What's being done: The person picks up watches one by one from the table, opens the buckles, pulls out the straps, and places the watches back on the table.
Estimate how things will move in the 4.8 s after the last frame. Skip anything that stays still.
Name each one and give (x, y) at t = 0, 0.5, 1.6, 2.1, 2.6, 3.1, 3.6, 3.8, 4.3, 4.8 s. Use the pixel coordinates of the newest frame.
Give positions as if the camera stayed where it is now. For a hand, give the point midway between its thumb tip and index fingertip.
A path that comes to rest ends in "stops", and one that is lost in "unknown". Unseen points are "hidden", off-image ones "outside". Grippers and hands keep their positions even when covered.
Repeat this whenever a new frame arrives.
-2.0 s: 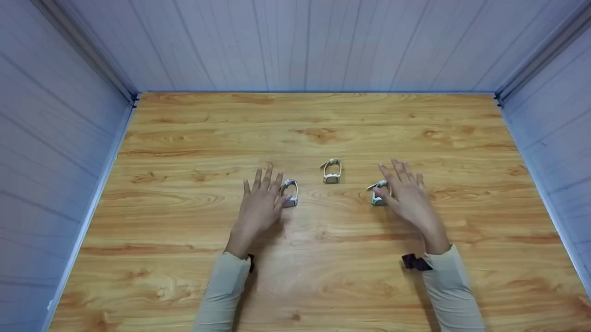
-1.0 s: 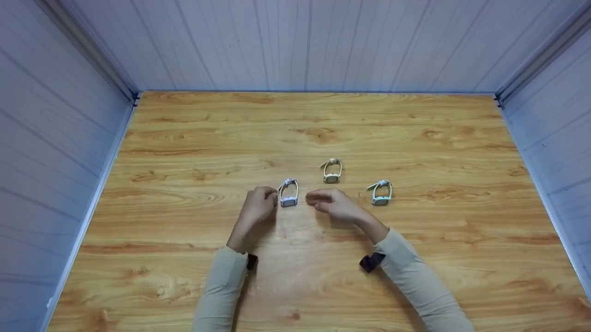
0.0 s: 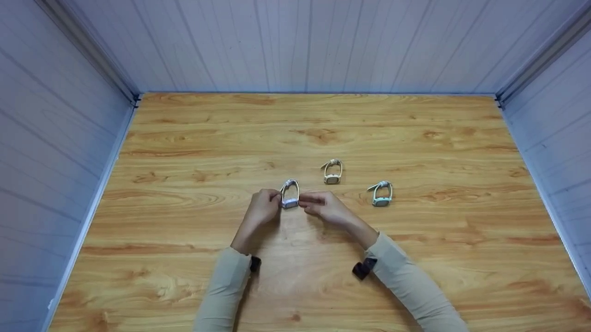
white wristwatch: (290, 195) (290, 194) (313, 186) (334, 178) (340, 177) (339, 176) (340, 179) (341, 181) (341, 184) (343, 185)
left hand: (278, 197) (279, 197) (301, 189) (322, 179) (328, 179) (327, 180) (328, 178) (331, 177) (333, 181) (334, 183)
right hand: (300, 201) (301, 199) (328, 191) (348, 181) (351, 180) (349, 179) stops

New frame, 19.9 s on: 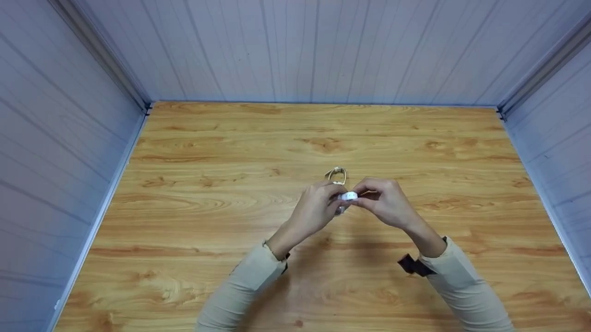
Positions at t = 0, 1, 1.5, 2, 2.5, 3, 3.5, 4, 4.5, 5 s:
right hand: (345, 197) (350, 192) (349, 196) (352, 193) (353, 192) stops

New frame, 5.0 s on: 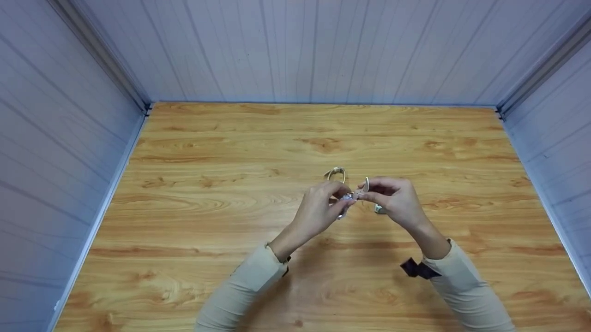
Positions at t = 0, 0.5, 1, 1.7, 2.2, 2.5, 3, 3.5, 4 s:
white wristwatch: (349, 199) (349, 200) (347, 197) (346, 197) (344, 198) (344, 197) (346, 191) (345, 192) (337, 193)
left hand: (350, 196) (346, 195) (345, 196) (346, 192) (345, 189) (343, 187) (333, 179) (326, 178) (318, 180)
right hand: (356, 190) (357, 189) (354, 187) (348, 191) (348, 193) (350, 192) (356, 187) (355, 184) (344, 185)

